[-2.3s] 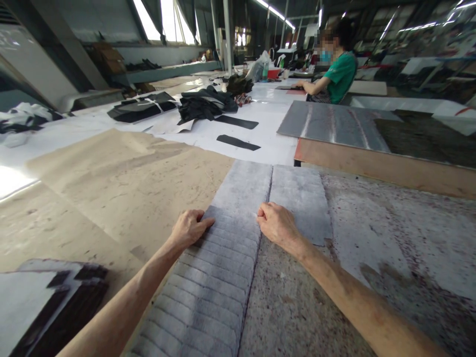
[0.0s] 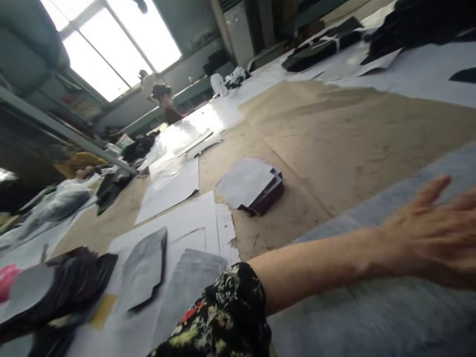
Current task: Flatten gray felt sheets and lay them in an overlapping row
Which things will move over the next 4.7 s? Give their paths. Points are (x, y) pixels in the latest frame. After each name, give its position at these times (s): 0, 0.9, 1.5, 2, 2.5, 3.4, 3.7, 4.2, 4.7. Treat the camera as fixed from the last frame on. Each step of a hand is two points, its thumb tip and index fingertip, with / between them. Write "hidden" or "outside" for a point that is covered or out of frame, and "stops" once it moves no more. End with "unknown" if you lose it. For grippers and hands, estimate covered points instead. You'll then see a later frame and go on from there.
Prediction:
stack of notched gray felt sheets: (190, 288) (190, 288) (189, 308) (184, 325) (174, 323) (175, 323) (170, 335) (169, 339) (177, 328)

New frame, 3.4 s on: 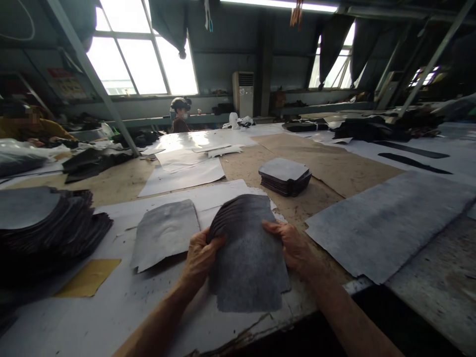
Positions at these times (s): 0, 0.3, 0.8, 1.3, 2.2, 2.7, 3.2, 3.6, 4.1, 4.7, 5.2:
stack of notched gray felt sheets: (248, 254) (245, 264) (245, 267) (244, 266) (250, 271) stops
left hand: (229, 235)/(227, 234) (234, 230)/(232, 231) (232, 234)/(230, 234) (234, 234)/(232, 235) (226, 243)/(224, 235) (227, 243)/(217, 245) (222, 241)/(216, 250) (222, 244)/(216, 254) stops
right hand: (262, 223)/(258, 223) (259, 235)/(254, 226) (256, 234)/(251, 225) (257, 233)/(254, 223) (265, 237)/(266, 230) (266, 242)/(275, 242) (278, 243)/(278, 249) (276, 244)/(278, 250) (276, 242)/(280, 249) (276, 242)/(271, 228) (275, 240)/(279, 243)

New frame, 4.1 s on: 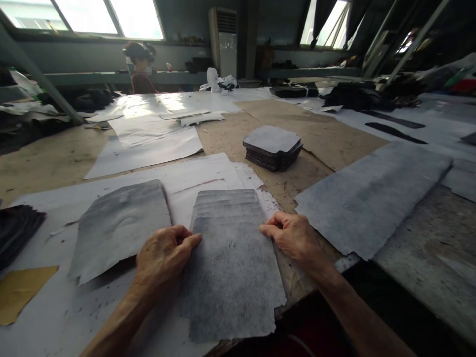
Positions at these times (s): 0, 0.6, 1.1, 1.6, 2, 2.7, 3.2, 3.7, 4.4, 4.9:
left hand: (196, 233)/(192, 248) (196, 234)/(193, 246) (195, 235)/(193, 246) (193, 236)/(192, 246) (193, 235)/(192, 246) (194, 234)/(190, 247) (193, 235)/(188, 220) (194, 233)/(193, 233) (189, 228)/(189, 239) (191, 227)/(189, 240)
right hand: (262, 226)/(266, 233) (263, 225)/(256, 210) (261, 223)/(265, 225) (262, 224)/(268, 231) (262, 224)/(270, 232) (263, 225)/(264, 222) (258, 224)/(259, 216) (258, 222)/(260, 221) (255, 220)/(263, 225) (257, 220)/(267, 228)

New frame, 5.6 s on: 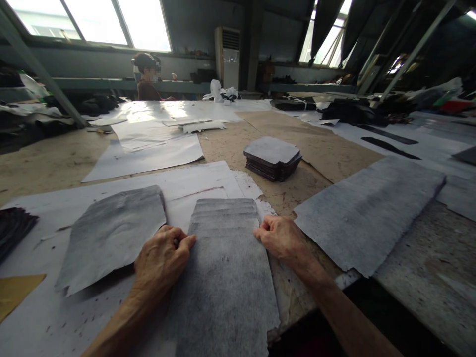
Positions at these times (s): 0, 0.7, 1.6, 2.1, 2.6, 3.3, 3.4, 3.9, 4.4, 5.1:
left hand: (190, 234)/(189, 248) (191, 235)/(188, 248) (191, 235)/(186, 224) (191, 237)/(192, 229) (191, 232)/(189, 242) (184, 241)/(180, 252) (185, 240)/(182, 251) (189, 237)/(184, 251) (189, 237)/(185, 249) (186, 238)/(183, 235)
right hand: (262, 232)/(266, 238) (260, 230)/(266, 238) (256, 231)/(250, 217) (257, 230)/(255, 232) (254, 230)/(269, 239) (251, 227)/(263, 237) (251, 227)/(263, 237) (259, 227)/(266, 237) (260, 229)/(265, 235) (257, 226)/(259, 226)

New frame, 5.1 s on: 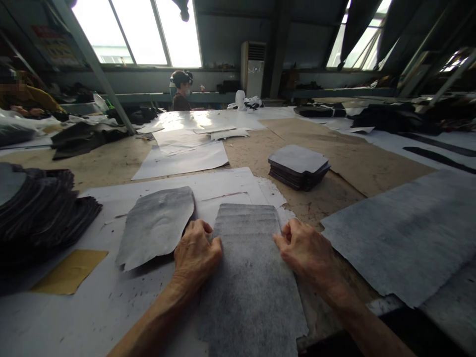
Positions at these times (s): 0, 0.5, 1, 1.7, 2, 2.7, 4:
stack of notched gray felt sheets: (249, 278) (251, 280) (250, 281) (251, 279) (249, 276) (247, 274) (247, 268)
left hand: (214, 236)/(211, 233) (214, 237)/(211, 216) (216, 236)/(215, 220) (217, 236)/(210, 249) (217, 232)/(214, 244) (217, 228)/(215, 239) (216, 227)/(214, 243)
right hand: (281, 234)/(283, 234) (275, 233)/(270, 224) unknown

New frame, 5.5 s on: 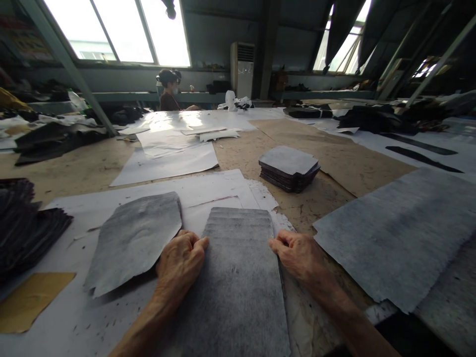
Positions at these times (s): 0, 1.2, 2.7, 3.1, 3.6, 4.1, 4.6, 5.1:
left hand: (204, 237)/(201, 253) (204, 239)/(201, 228) (205, 238)/(202, 249) (203, 238)/(201, 252) (202, 240)/(203, 246) stops
right hand: (277, 241)/(282, 254) (264, 228)/(261, 214) (269, 256)/(279, 259) (270, 242)/(281, 255) (272, 246)/(281, 260) (272, 247)/(276, 261) (276, 246)/(277, 262) (277, 248)/(274, 259)

